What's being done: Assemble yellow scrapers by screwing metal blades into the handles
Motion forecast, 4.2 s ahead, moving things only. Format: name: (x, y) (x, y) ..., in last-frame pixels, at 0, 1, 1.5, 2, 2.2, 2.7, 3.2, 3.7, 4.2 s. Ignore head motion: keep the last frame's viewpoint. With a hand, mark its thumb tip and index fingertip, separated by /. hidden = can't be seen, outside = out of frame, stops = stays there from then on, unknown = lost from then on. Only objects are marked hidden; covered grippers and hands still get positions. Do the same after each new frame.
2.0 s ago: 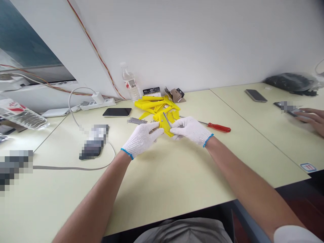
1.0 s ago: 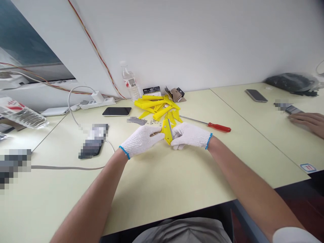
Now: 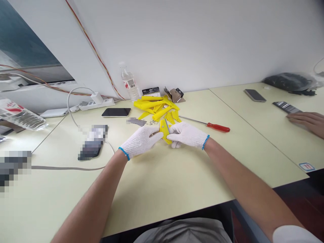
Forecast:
yellow scraper with metal blade: (165, 132) (144, 119) (152, 126) (152, 125) (153, 124) stops
left hand: (162, 135)/(156, 141) (144, 121)/(143, 130) (150, 126)/(145, 136) (151, 125)/(148, 135) (154, 126)/(150, 135) (156, 127)/(152, 136) stops
right hand: (300, 126)/(293, 119) (299, 93)/(280, 124) (193, 103)/(189, 122) (167, 121)/(168, 127) (160, 127)/(163, 133) (156, 127)/(159, 132) (158, 128)/(163, 130) (159, 129)/(165, 133) (159, 131)/(163, 131)

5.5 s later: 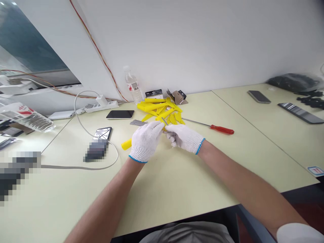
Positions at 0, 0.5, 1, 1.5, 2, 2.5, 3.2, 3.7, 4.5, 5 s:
yellow scraper with metal blade: (160, 124) (154, 120) (154, 125) (159, 141) (158, 142) (160, 141) (169, 132) (157, 132) (147, 116) (145, 119)
red-handled screwdriver: (211, 126) (211, 126) (211, 126) (211, 126) (211, 126) (211, 126) (211, 126) (211, 126) (184, 117) (179, 127)
left hand: (159, 129)/(162, 126) (154, 123)/(153, 123) (158, 125)/(156, 127) (167, 132)/(165, 133) (168, 133)/(166, 135) (169, 132)/(165, 136) (169, 136)/(168, 137) (162, 128)/(159, 132) (152, 112)/(151, 114) (150, 114)/(149, 115)
right hand: (163, 127)/(165, 131) (182, 128)/(187, 130) unknown

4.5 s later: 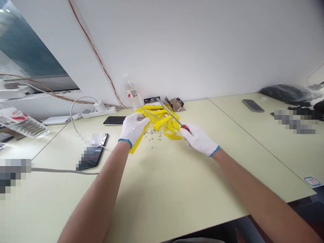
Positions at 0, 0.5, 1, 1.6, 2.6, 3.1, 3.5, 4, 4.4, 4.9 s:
yellow scraper with metal blade: (145, 123) (143, 127) (143, 123) (144, 119) (147, 116) (146, 118) stops
red-handled screwdriver: (182, 126) (176, 136) (176, 136) (180, 134) (181, 134) (180, 138) (180, 134) stops
right hand: (181, 129)/(186, 136) (177, 138)/(182, 144) (176, 138)/(182, 144) (179, 137)/(185, 143) (182, 137)/(185, 143) (181, 137)/(187, 145) (182, 136)/(186, 143) (182, 135)/(187, 143) (181, 136)/(188, 141) (181, 137)/(184, 139)

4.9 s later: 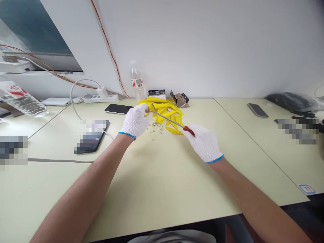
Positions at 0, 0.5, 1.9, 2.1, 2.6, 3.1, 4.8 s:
right hand: (184, 132)/(186, 135) (182, 132)/(187, 137) (180, 136)/(185, 139) (182, 131)/(184, 138) (200, 132)/(200, 137) unknown

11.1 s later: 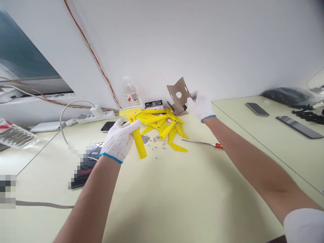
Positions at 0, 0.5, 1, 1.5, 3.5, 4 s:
yellow scraper with metal blade: (135, 127) (142, 118) (148, 121) (152, 124) (167, 134) (186, 131)
printed cardboard sleeve: (179, 93) (171, 123) (174, 128) (167, 124) (172, 114) (175, 119)
left hand: (142, 120)/(132, 112) (139, 104)/(143, 106) unknown
right hand: (190, 101)/(191, 100) (187, 131)/(189, 131) (186, 136)/(191, 137) (177, 138)/(183, 142) (172, 117)/(180, 125) (175, 124)/(187, 133)

